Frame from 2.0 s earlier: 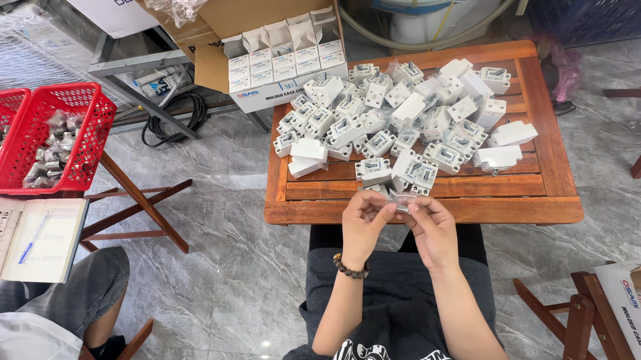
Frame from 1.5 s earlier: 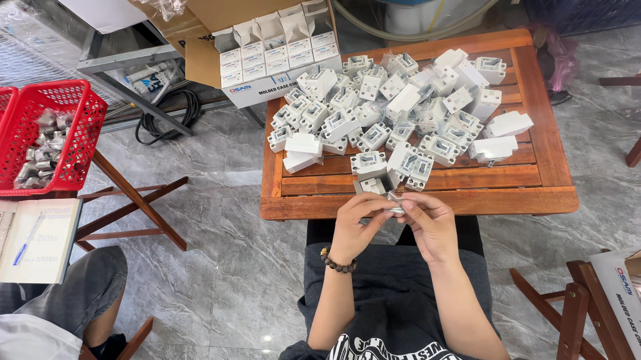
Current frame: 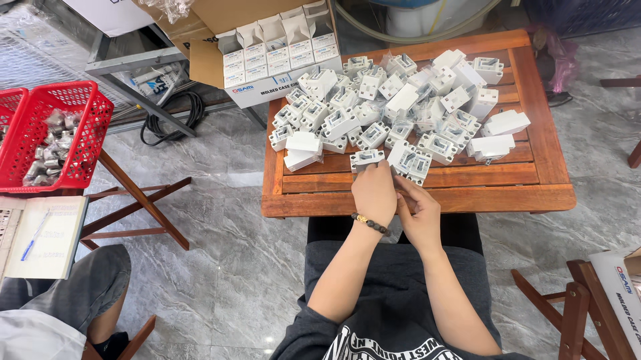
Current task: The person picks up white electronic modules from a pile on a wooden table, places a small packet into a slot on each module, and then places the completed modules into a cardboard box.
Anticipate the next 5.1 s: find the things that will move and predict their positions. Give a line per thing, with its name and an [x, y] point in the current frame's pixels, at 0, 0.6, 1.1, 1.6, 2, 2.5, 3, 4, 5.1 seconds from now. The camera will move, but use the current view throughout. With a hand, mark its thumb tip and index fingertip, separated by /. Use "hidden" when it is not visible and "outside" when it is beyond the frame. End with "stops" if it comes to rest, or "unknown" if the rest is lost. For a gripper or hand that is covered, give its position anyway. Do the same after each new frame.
small white product box: hidden [373, 189] [376, 188] [374, 186] [375, 187] [374, 194] [280, 136] [279, 36] hidden
left hand: [393, 188]/[384, 175] [354, 181]/[349, 167] [361, 186]/[372, 177] [366, 191]/[373, 181] [367, 197]/[376, 190] [374, 205]/[372, 184] [274, 147]/[274, 120] [268, 20]/[278, 11] [287, 43]/[295, 42]
right hand: [396, 194]/[395, 177] [390, 176]/[393, 170] [386, 180]/[381, 173] [382, 188]/[379, 178] [384, 192]/[380, 190] [406, 200]/[403, 188] [451, 168]/[453, 169] [452, 176]/[450, 176] [446, 176]/[444, 176]

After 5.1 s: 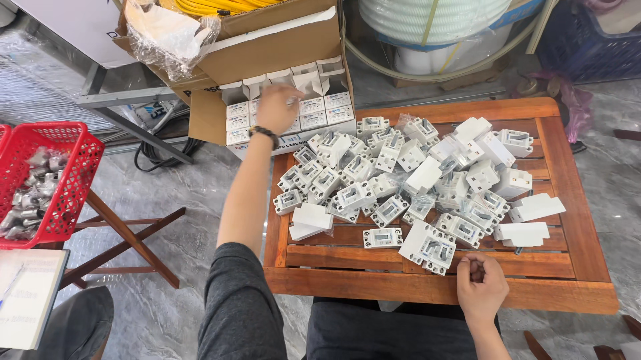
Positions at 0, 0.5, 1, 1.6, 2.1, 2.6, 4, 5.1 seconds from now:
small white product box: [307, 84] [281, 62] [412, 296] [503, 262] [504, 268] stops
white electronic module: [312, 217] [312, 217] [312, 217] [312, 217] [312, 217] [318, 228] [402, 285] [401, 288]
left hand: [296, 99]/[304, 97] [263, 78]/[259, 63] [396, 317]/[395, 289] [380, 324]/[374, 293] [311, 251]/[308, 234] [301, 239]/[307, 219] [412, 288]/[404, 264] [398, 298]/[405, 263]
right hand: [467, 259]/[464, 258] [469, 259]/[463, 260] [410, 304]/[439, 270] [496, 273]/[518, 255] [496, 276]/[544, 261] [506, 306]/[556, 300] [401, 292]/[406, 270] [409, 278]/[405, 275]

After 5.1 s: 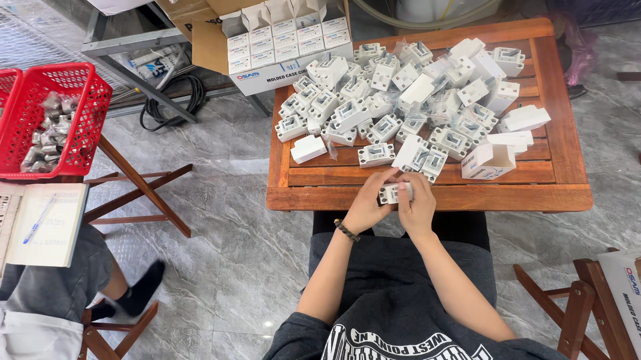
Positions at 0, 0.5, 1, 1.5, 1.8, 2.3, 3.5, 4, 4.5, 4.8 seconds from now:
white electronic module: [395, 193] [392, 187] [395, 190] [396, 184] [394, 187] [393, 188] [391, 180] stops
left hand: [391, 204]/[398, 168] [400, 196]/[392, 164] [383, 183]/[392, 176] [382, 188]/[395, 168] [392, 189]/[395, 169] [410, 187]/[391, 172] [381, 183]/[376, 163] [372, 173]/[376, 171] [366, 173]/[375, 171] [375, 175]/[374, 171]
right hand: [401, 181]/[398, 182] [395, 198]/[395, 173] [395, 198]/[394, 173] [383, 176]/[397, 173] [394, 180]/[393, 175] [387, 198]/[391, 173] [396, 197]/[399, 172] [391, 197]/[395, 172] [393, 193]/[394, 168] [388, 189]/[393, 170]

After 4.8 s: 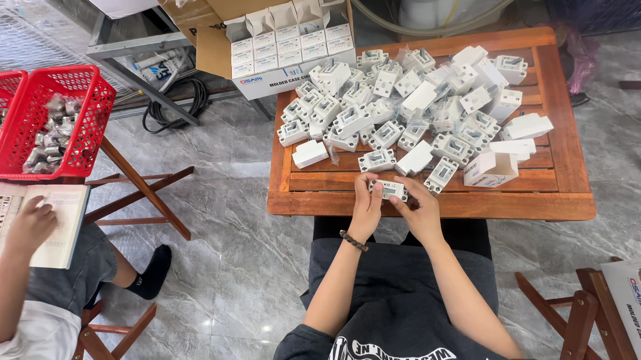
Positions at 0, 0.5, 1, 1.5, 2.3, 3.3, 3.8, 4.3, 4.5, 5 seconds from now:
left hand: [376, 182]/[376, 178] [379, 184]/[375, 181] [386, 184]/[382, 177] [379, 188]/[377, 176] [380, 190]/[373, 166] [397, 203]/[379, 178] [398, 202]/[380, 173] [397, 203]/[378, 171] [395, 202]/[384, 177] [391, 207]/[376, 190]
right hand: [390, 196]/[395, 177] [392, 195]/[396, 177] [393, 194]/[399, 177] [393, 194]/[398, 176] [406, 193]/[415, 171] [402, 190]/[400, 177] [404, 199]/[402, 187] [416, 190]/[401, 192] [417, 188]/[397, 198] [407, 188]/[402, 215]

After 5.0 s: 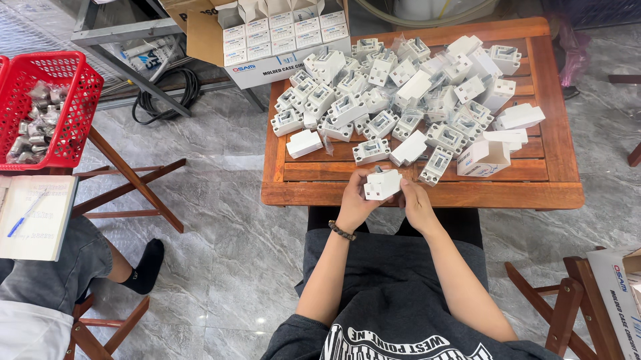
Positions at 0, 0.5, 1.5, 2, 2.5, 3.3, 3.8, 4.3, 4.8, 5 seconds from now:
left hand: [386, 197]/[371, 180] [394, 194]/[379, 170] [386, 188]/[379, 168] [388, 187]/[377, 166] [389, 190]/[382, 167] [389, 195]/[380, 172] [388, 194]/[383, 173] stops
right hand: [402, 178]/[396, 205] [398, 175]/[390, 195] [396, 189]/[397, 177] [398, 184]/[395, 176] [395, 189]/[399, 171] [456, 185]/[455, 183] [493, 159]/[492, 151] [497, 156]/[502, 153] [495, 165]/[492, 158] [494, 165]/[494, 154]

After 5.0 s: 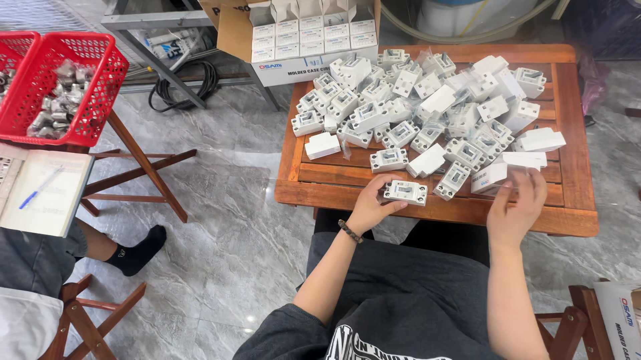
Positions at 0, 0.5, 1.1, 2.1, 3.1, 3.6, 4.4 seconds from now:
small white product box: [497, 178] [498, 181] [499, 180] [411, 188] [395, 184] stops
white electronic module: [406, 192] [406, 194] [405, 193] [398, 191] [389, 181] stops
left hand: [405, 200]/[402, 180] [405, 202]/[402, 180] [405, 203]/[401, 181] [398, 203]/[389, 173] [391, 192]/[395, 173] [389, 190]/[394, 169] [381, 192]/[385, 179]
right hand: [511, 183]/[512, 172] [511, 185]/[539, 170] [508, 186]/[523, 167] [397, 196]/[416, 171] [391, 196]/[410, 169] [390, 196]/[409, 172] [386, 196]/[401, 188]

